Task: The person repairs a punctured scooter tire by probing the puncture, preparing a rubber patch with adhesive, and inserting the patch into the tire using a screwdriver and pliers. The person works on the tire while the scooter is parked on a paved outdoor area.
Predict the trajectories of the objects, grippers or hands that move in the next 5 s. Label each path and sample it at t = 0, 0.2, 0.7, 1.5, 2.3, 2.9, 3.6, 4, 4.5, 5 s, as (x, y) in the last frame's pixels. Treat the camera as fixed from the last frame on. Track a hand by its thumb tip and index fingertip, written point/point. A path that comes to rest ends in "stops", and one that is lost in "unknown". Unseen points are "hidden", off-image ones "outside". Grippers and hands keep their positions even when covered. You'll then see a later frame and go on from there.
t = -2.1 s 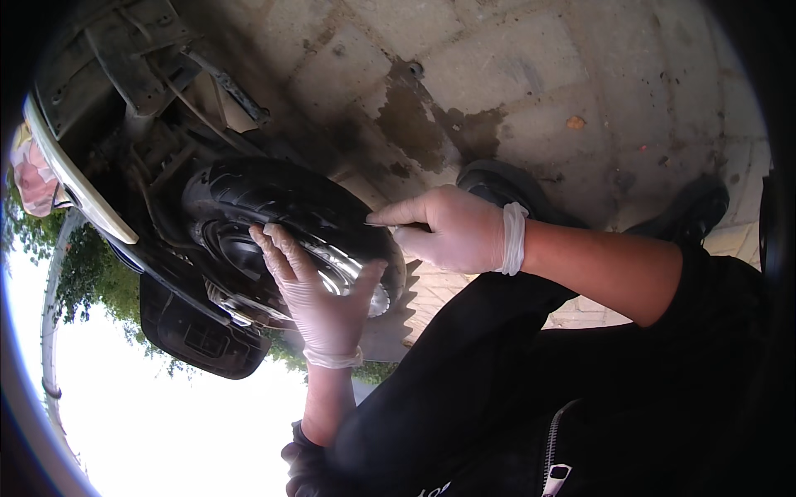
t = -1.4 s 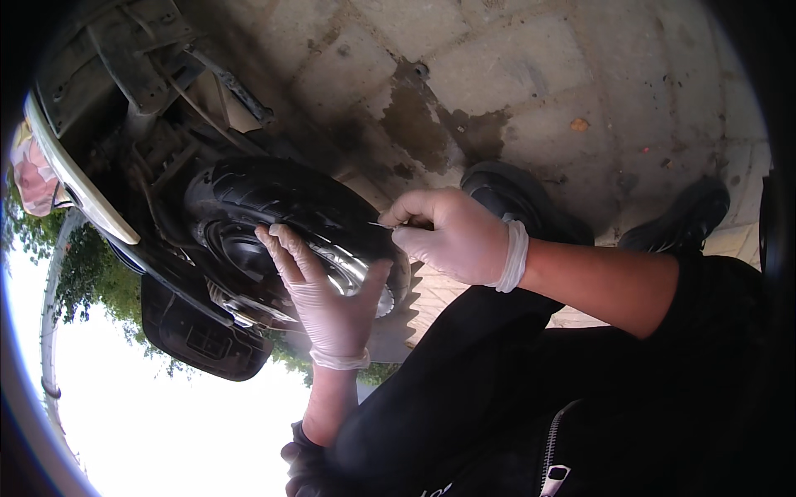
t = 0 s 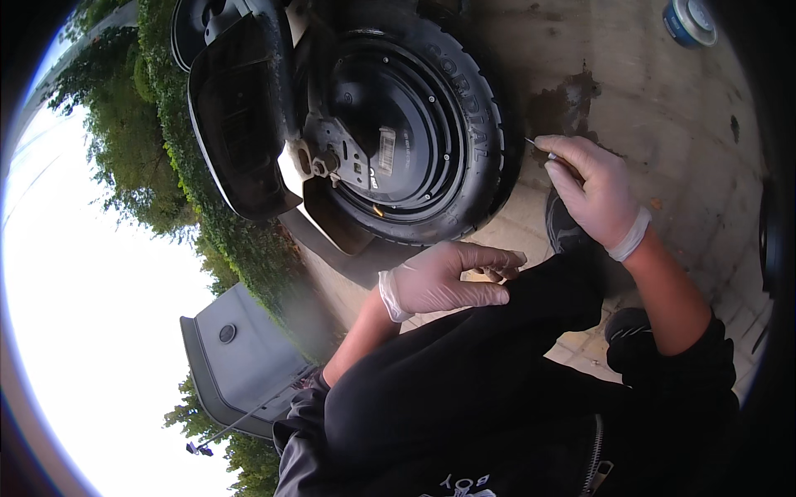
thin metal awl: (552, 157) (548, 155) (536, 158) (522, 172) (521, 172) (523, 154) (519, 146) (530, 171) (529, 169) (528, 162)
left hand: (507, 300)/(516, 259) (499, 235)/(491, 172) (478, 186)/(461, 82) (475, 190)/(458, 86) (473, 189)/(462, 85) (478, 187)/(462, 87) (479, 188)/(460, 90) (475, 187)/(469, 87) stops
right hand: (552, 163)/(543, 141) (548, 166)/(536, 147) (536, 157)/(530, 142) (520, 179)/(513, 170) (519, 179)/(513, 168) (529, 163)/(521, 151) (529, 166)/(524, 144) (532, 183)/(533, 168) (530, 179)/(530, 163) (530, 171)/(522, 158)

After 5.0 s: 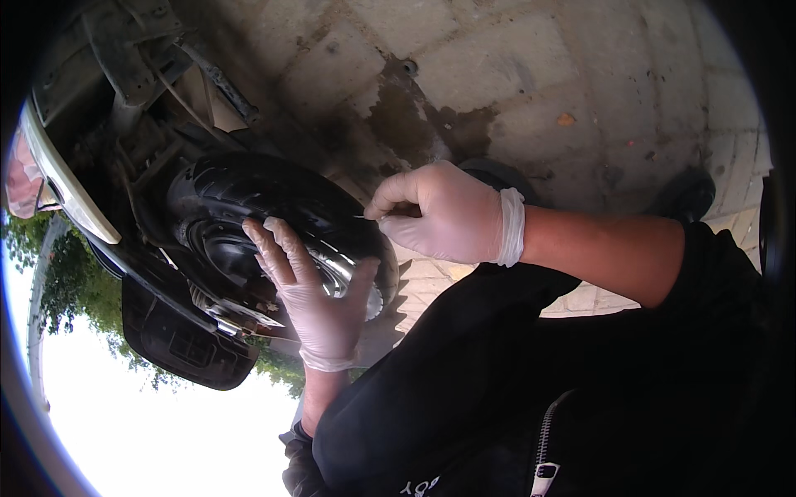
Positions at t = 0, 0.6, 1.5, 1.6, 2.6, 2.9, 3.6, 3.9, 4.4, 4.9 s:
thin metal awl: (382, 216) (378, 208) (381, 183) (388, 172) (372, 218) (370, 218) (368, 218) (370, 218) (369, 209) (342, 208)
left hand: (365, 261)/(276, 213) (369, 262)/(278, 214) (358, 253)/(264, 209) (359, 252)/(262, 209) (344, 217)/(230, 203) (346, 218)/(229, 204) unknown
right hand: (387, 225)/(375, 215) (386, 218)/(388, 214) (387, 189)/(375, 178) (391, 189)/(379, 178) (377, 226)/(361, 210) (377, 225)/(363, 212) (375, 225)/(361, 211) (376, 226)/(363, 214) (372, 216)/(362, 209) (388, 218)/(377, 210)

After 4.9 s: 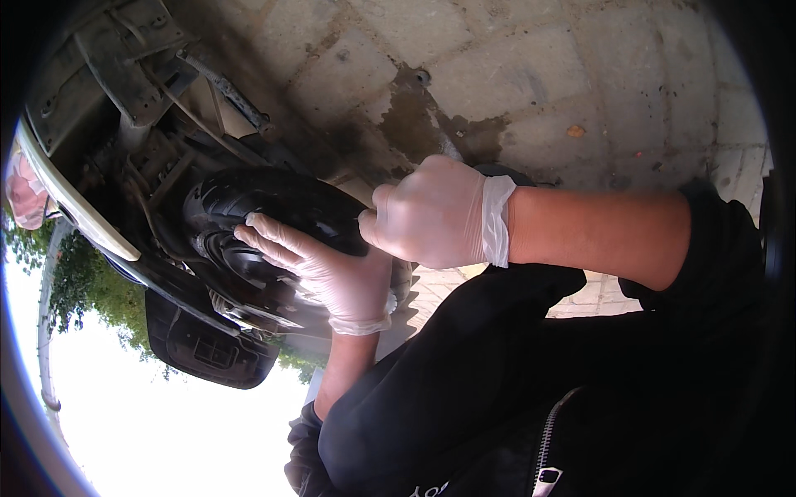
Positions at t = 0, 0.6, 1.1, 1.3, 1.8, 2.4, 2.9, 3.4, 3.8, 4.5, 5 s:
thin metal awl: (358, 219) (365, 223) (370, 227) (370, 224) (370, 219) (391, 224) (396, 230) (392, 230) (379, 217) (371, 211) (372, 211)
right hand: (402, 228)/(392, 220) (402, 239)/(395, 228) (376, 231)/(370, 226) (387, 240)/(376, 225) (382, 222)/(374, 222) (396, 238)/(396, 226) (407, 238)/(406, 227) (395, 241)/(394, 227) (382, 225)/(382, 221) (381, 219)/(386, 213) (371, 218)/(385, 227)

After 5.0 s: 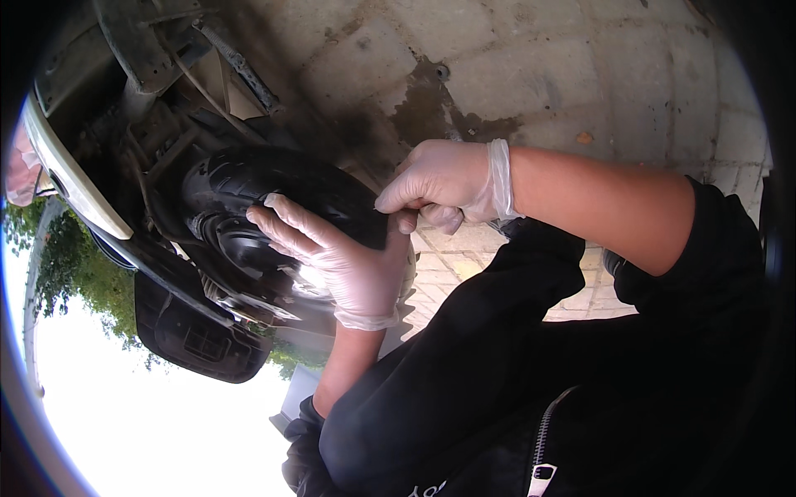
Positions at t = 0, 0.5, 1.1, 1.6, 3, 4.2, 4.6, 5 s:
thin metal awl: (383, 200) (383, 200) (400, 213) (414, 224) (404, 225) (419, 199) hidden hidden
left hand: (394, 213)/(272, 196) (395, 212)/(275, 194) (386, 210)/(272, 193) (385, 215)/(272, 194) (377, 216)/(269, 195) (396, 205)/(293, 181) (331, 193)/(249, 146) (392, 296)/(440, 184)
right hand: (381, 208)/(394, 218) (392, 210)/(398, 180) (388, 220)/(406, 215) (427, 235)/(410, 212) (412, 236)/(404, 224) (439, 205)/(465, 193) unknown

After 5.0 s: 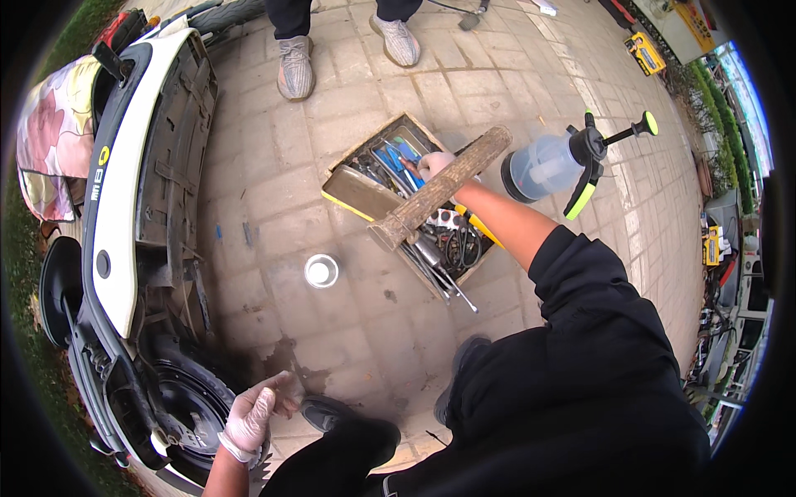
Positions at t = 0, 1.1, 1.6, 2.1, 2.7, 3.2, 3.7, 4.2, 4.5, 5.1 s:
blue-handled tire reamer: (405, 163) (495, 277) (385, 324) (376, 324) (395, 327) (436, 358) (417, 314) (461, 287) (464, 304) (442, 317)
blue and silver adhesive can: (321, 272) (322, 271) (302, 311) (369, 316) (387, 321) (403, 365) (401, 315) (401, 285) (408, 288) (408, 288)
round metal cap with brush: (318, 271) (316, 268) (291, 312) hidden hidden (420, 351) (407, 308) (399, 283) stops
left hand: (272, 392)/(286, 378) (346, 285)/(296, 251) (321, 310)/(278, 296) (393, 317)/(352, 302) (408, 315)/(371, 302) (428, 371)/(420, 325) (416, 323)/(391, 289) (416, 295)/(380, 262) (407, 296)/(396, 267) (409, 292)/(388, 271)
right hand: (424, 175)/(423, 173) (504, 279)/(484, 270) (383, 321)/(382, 303) (367, 325)/(374, 301) (377, 321)/(398, 301) (422, 357)/(390, 329) (416, 318)/(412, 303) (437, 292)/(433, 270) (446, 310)/(441, 308) (430, 321)/(426, 326)

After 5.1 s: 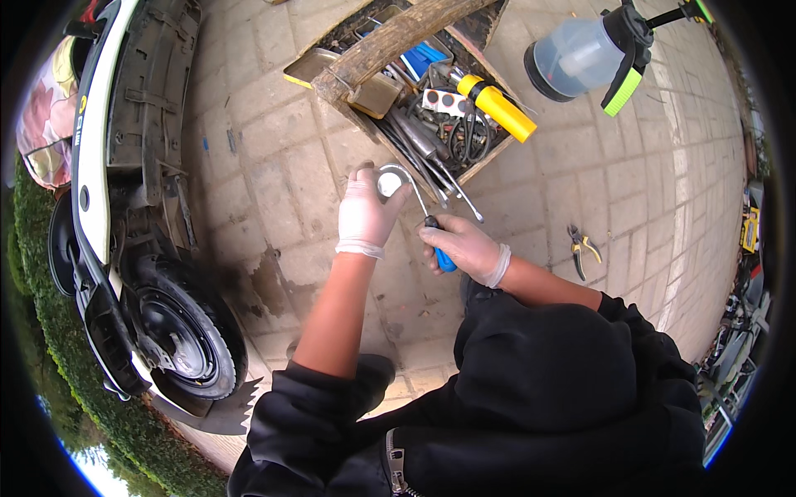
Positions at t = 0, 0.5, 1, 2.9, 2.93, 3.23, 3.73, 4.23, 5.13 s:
blue-handled tire reamer: (432, 224) (429, 216) (423, 213) (424, 234) (423, 232) (441, 247) (429, 220) (284, 311) (262, 329)
round metal cap with brush: (389, 184) (377, 187) (330, 204) (346, 195) (348, 194) (379, 187) (392, 187) stops
left hand: (403, 193)/(378, 167) (387, 195)/(368, 171) (346, 210)/(325, 190) (363, 201)/(338, 182) (366, 201)/(341, 180) (393, 200)/(372, 171) (415, 202)/(381, 158) (222, 353)/(226, 351) (198, 306)/(174, 286)
right hand: (423, 230)/(420, 237) (427, 219)/(417, 228) (418, 217)/(414, 229) (419, 234)/(418, 252) (420, 234)/(419, 253) (437, 255)/(435, 263) (427, 240)/(407, 217) (286, 317)/(292, 311) (265, 339)/(268, 326)

